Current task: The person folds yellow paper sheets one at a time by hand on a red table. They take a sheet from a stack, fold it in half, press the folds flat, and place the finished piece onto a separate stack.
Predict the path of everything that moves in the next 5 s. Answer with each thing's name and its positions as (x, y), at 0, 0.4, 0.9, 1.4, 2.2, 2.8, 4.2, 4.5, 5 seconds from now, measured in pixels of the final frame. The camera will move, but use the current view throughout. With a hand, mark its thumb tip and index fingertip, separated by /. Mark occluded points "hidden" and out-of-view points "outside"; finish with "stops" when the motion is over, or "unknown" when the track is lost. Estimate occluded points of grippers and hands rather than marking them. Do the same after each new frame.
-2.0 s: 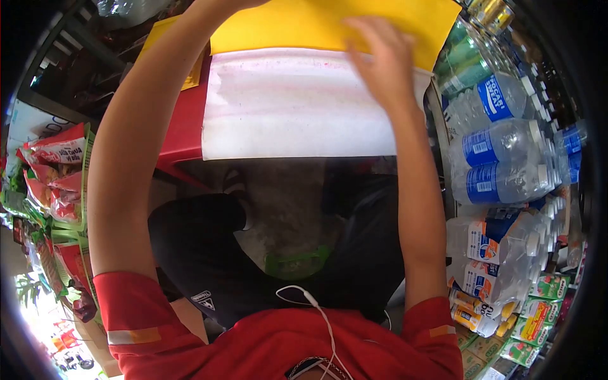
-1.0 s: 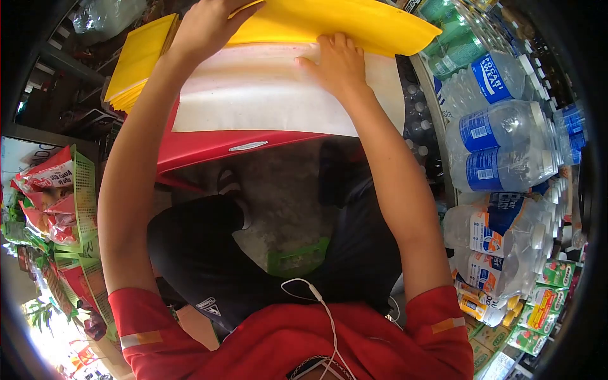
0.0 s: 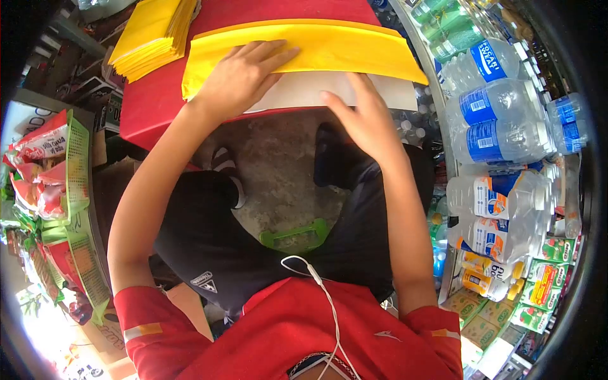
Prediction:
yellow paper sheet with white backing: (309, 55) (304, 75) (300, 77) (299, 67) (291, 53) (286, 52) (266, 56) (204, 36) (175, 41)
left hand: (276, 74)/(297, 48) (271, 100)/(295, 75) (270, 105)/(292, 79) (270, 82)/(288, 55) (277, 90)/(285, 62) (268, 84)/(274, 62) (177, 54)/(198, 55) (90, 13)/(114, 6) outside
right hand: (328, 90)/(347, 64) (373, 99)/(358, 107) (360, 121)/(350, 122) (333, 96)/(334, 96) (360, 93)/(359, 88) (326, 83)/(328, 65) (244, 85)/(254, 51) (245, 32)/(266, 10) outside

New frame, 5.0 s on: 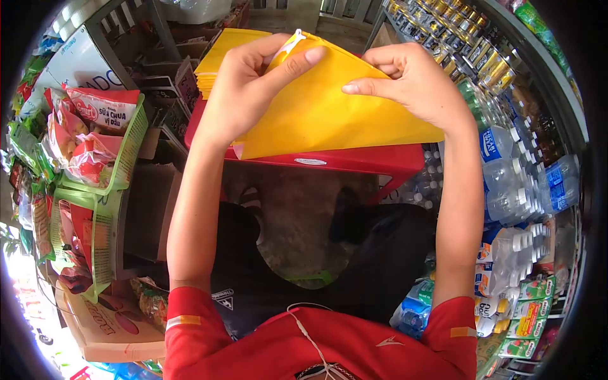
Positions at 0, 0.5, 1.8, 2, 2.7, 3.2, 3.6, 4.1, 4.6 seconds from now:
yellow paper sheet with white backing: (323, 104) (303, 93) (316, 103) (316, 103) (378, 59) (396, 73) (349, 100) (331, 107) (336, 106)
left hand: (319, 57)/(320, 60) (192, 31)/(212, 35) (201, 72)/(216, 72) (201, 73)/(217, 73) (228, 102)/(232, 98) (306, 81)/(308, 87) (309, 84)/(311, 91) (299, 98)/(293, 105) (299, 99)/(290, 102)
right hand: (351, 90)/(364, 87) (398, 95)/(401, 89) (425, 95)/(420, 91) (428, 90)/(423, 87) outside unknown

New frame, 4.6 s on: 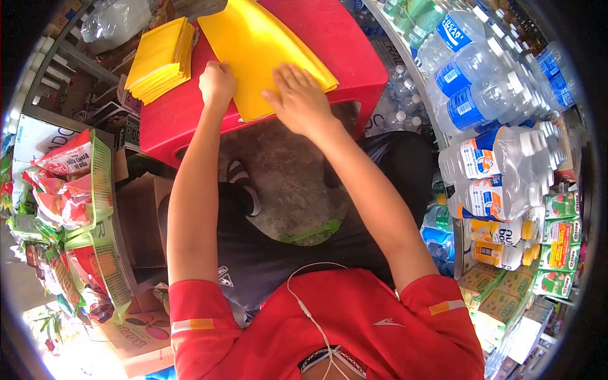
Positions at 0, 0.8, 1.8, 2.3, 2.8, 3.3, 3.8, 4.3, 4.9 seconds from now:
yellow paper sheet with white backing: (261, 52) (261, 58) (256, 70) (257, 80) (256, 94) (246, 100) (261, 61) (278, 68) (271, 53)
left hand: (225, 62)/(220, 69) (226, 65)/(219, 72) (217, 86)/(213, 92) (213, 90)/(209, 99) (209, 103)/(205, 113) (204, 105)/(204, 115) (221, 64)/(231, 72) (231, 118)/(255, 88) (235, 89)/(231, 92)
right hand: (266, 91)/(279, 67) (298, 76)/(314, 52) (283, 59)/(297, 38) (288, 44)/(302, 27) (288, 39)/(300, 22) (309, 27)/(319, 13) (318, 84)/(295, 60) (326, 96)/(308, 73) (321, 75)/(319, 70)

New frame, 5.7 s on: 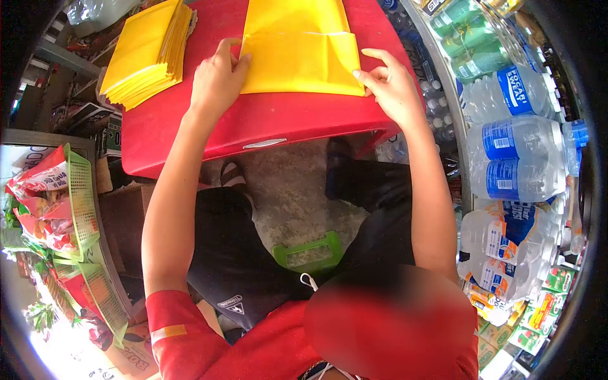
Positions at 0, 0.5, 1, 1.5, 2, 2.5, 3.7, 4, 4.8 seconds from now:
left hand: (247, 57)/(238, 46) (267, 58)/(271, 38) (286, 69)/(285, 52) (280, 70)/(277, 56) (279, 65)/(277, 51) (297, 60)/(290, 50) (298, 63)/(286, 39) (246, 55)/(231, 36) (284, 70)/(277, 40)
right hand: (357, 73)/(362, 58) (357, 71)/(356, 59) (357, 69)/(357, 61) (277, 72)/(290, 47) (325, 54)/(341, 29) (312, 60)/(320, 38) (313, 60)/(316, 36) (315, 59)/(319, 35) (273, 30)/(284, 19)

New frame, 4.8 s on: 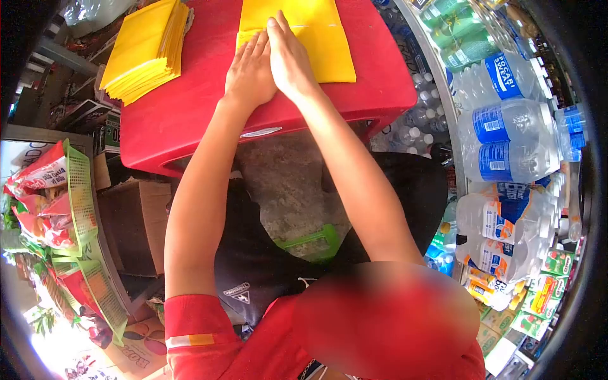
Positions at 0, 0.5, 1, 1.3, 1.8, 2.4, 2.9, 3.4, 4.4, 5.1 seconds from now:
yellow paper sheet with white backing: (296, 33) (292, 34) (291, 34) (289, 32) (290, 37) (279, 46) (261, 37) (276, 54) (278, 38) (277, 33)
left hand: (278, 63)/(271, 35) (280, 55)/(272, 34) (280, 53)/(272, 31) (280, 54)/(274, 32) (265, 51)/(266, 32) (212, 64)/(225, 42) (219, 76)/(227, 40) (225, 75)/(241, 63) (232, 64)/(225, 58) (231, 48)/(219, 40)
right hand: (268, 23)/(278, 14) (340, 34)/(354, 20) (294, 53)/(316, 25) (293, 54)/(319, 25) (290, 56)/(317, 26) (296, 89)/(287, 71) (288, 84)/(283, 73) (366, 63)/(346, 36) (331, 61)/(330, 52) (326, 43)/(329, 29)

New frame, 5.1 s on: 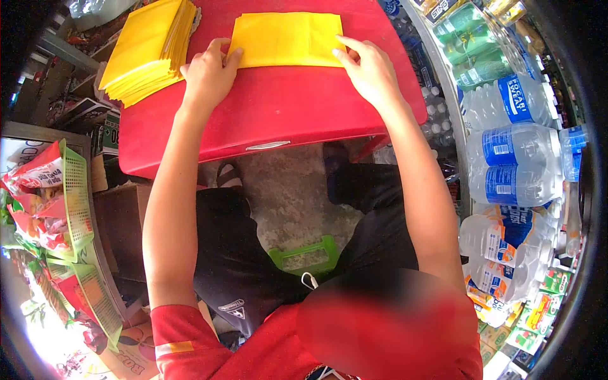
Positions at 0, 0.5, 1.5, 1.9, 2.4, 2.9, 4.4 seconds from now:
yellow paper sheet with white backing: (288, 40) (287, 35) (292, 64) (287, 78) (290, 81) (295, 82) (298, 85)
left hand: (239, 53)/(226, 44) (240, 41)/(228, 32) (240, 77)/(226, 61) (229, 82)/(222, 90) (253, 70)/(244, 49) (292, 79)/(282, 50) (290, 69)/(281, 45)
right hand: (338, 53)/(342, 39) (338, 48)/(341, 36) (352, 64)/(351, 61) (351, 76)/(354, 80) (351, 78)/(360, 85) (341, 71)/(349, 50) (316, 50)/(325, 47)

